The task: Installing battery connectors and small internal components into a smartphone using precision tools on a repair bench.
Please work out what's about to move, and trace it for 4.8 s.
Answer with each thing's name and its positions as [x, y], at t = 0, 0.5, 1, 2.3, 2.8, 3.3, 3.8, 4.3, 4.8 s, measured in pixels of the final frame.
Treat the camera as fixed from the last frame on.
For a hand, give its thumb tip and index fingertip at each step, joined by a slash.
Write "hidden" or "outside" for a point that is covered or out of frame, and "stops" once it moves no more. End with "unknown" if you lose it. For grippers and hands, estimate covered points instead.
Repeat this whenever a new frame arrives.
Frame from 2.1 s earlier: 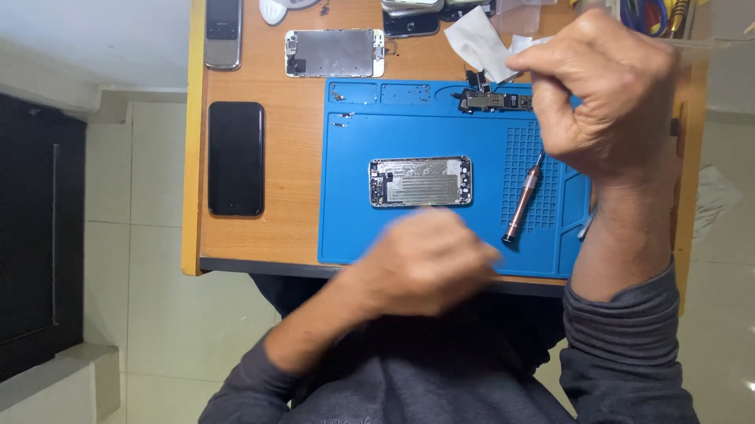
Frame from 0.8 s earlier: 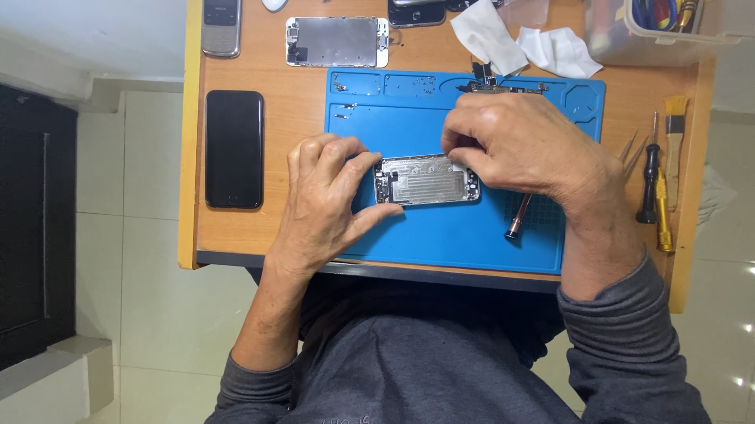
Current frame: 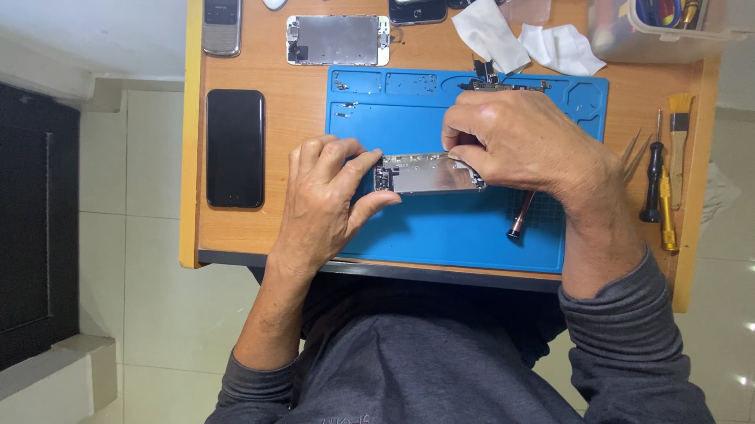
left hand: [397, 200]/[377, 152] [400, 203]/[378, 154] [406, 212]/[380, 156] [403, 206]/[378, 151] [396, 199]/[376, 152] [394, 199]/[376, 152] [395, 201]/[377, 153] [417, 154]/[408, 157] [416, 145]/[406, 161]
right hand: [465, 144]/[459, 151] [454, 145]/[451, 150] [448, 149]/[449, 153] [461, 133]/[459, 138] [466, 141]/[461, 150] [465, 139]/[461, 150] [464, 143]/[459, 149] stops

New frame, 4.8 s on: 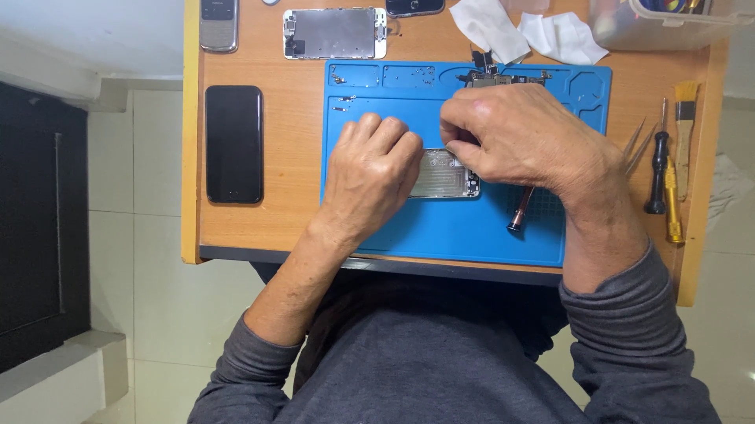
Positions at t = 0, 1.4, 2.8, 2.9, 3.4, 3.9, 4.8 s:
open silver phone housing: [431, 173] [403, 180] [412, 169] [407, 169] [367, 167] [352, 174] [340, 193]
metal tweezers: [635, 152] [635, 152] [529, 140] [483, 119] [423, 86] [371, 95] [357, 147]
tiny metal bracket: [342, 108] [342, 108] [342, 108] [342, 108] [342, 108] [342, 108] [337, 136]
left hand: [414, 138]/[404, 155] [395, 202]/[370, 150] [398, 197]/[372, 147] [395, 195]/[369, 148] [393, 192]/[367, 149] [393, 190]/[365, 153] [324, 150]/[321, 133]
right hand: [460, 139]/[466, 150] [462, 138]/[463, 145] [561, 141]/[558, 147] [504, 105]/[496, 115] [391, 102]/[394, 97] [355, 104]/[358, 96] [371, 151]/[375, 156]

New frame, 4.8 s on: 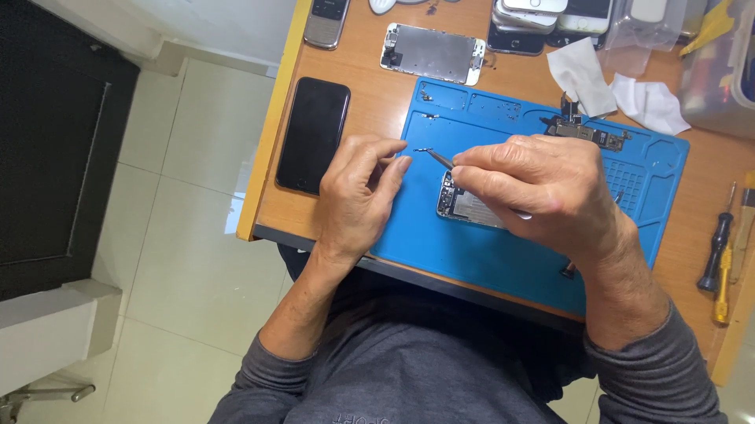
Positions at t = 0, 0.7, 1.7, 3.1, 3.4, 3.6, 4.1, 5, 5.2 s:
open silver phone housing: [479, 206] [479, 206] [479, 206] [479, 206] [479, 206] [479, 206] [507, 202] stops
metal tweezers: [451, 166] [432, 182] [437, 177] [444, 173] [445, 174] [464, 169] [518, 180] [505, 182] [502, 182]
tiny metal bracket: [421, 150] [403, 166] [406, 167] [420, 165] [420, 165] [440, 161] hidden hidden hidden
left hand: [404, 160]/[404, 144] [387, 164]/[388, 179] [396, 164]/[399, 174] [409, 166]/[411, 169] [411, 167]/[413, 169] [415, 168]/[417, 162] [468, 228]/[443, 174] [453, 197]/[439, 173] [453, 188]/[445, 172]
right hand: [461, 172]/[462, 177] [437, 195]/[439, 195] [442, 185]/[448, 182] [453, 177]/[455, 179] [455, 177]/[457, 180] [471, 173]/[475, 174] [521, 172]/[526, 183] [506, 172]/[508, 186] [514, 167]/[506, 185]

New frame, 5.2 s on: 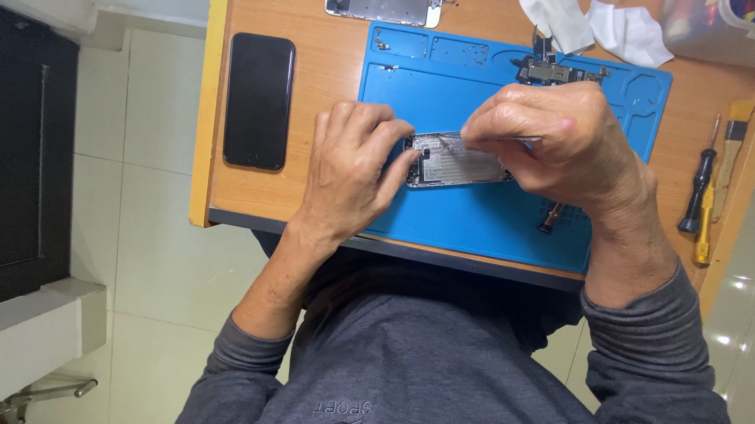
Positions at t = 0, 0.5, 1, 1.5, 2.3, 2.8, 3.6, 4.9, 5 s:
open silver phone housing: [457, 160] [462, 159] [469, 159] stops
metal tweezers: [470, 138] [479, 135] [495, 131] stops
left hand: [417, 150]/[407, 132] [428, 119]/[417, 134] [427, 121]/[419, 139] [420, 121]/[418, 140] [425, 125]/[417, 137] [426, 124]/[419, 135] [426, 124]/[419, 134] [423, 118]/[415, 137] [417, 118]/[415, 139]

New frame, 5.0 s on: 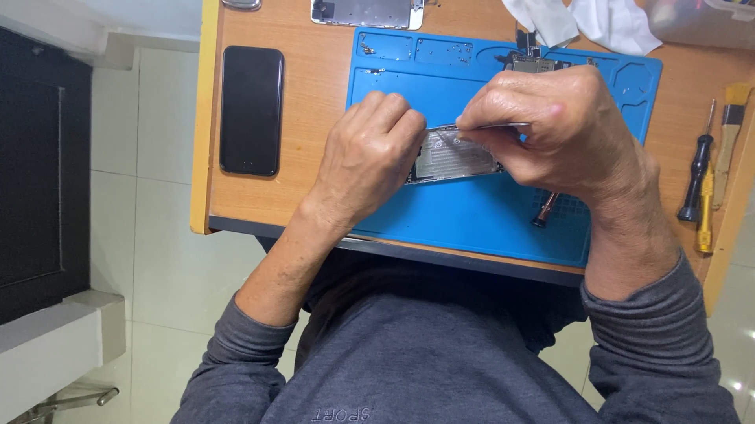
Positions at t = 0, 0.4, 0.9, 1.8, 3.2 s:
metal tweezers: [474, 126] [486, 124] [646, 192] [633, 175] hidden
rose-gold precision screwdriver: [546, 207] [546, 207] [546, 207] [546, 207] [500, 138]
left hand: [406, 117]/[405, 138] [420, 121]/[408, 133] [411, 122]/[405, 133] [415, 127]/[407, 137] [434, 206]/[405, 132]
right hand: [467, 117]/[469, 130] [467, 115]/[479, 127] [645, 191]/[633, 181] [522, 230]/[550, 180] [523, 165]/[537, 131]

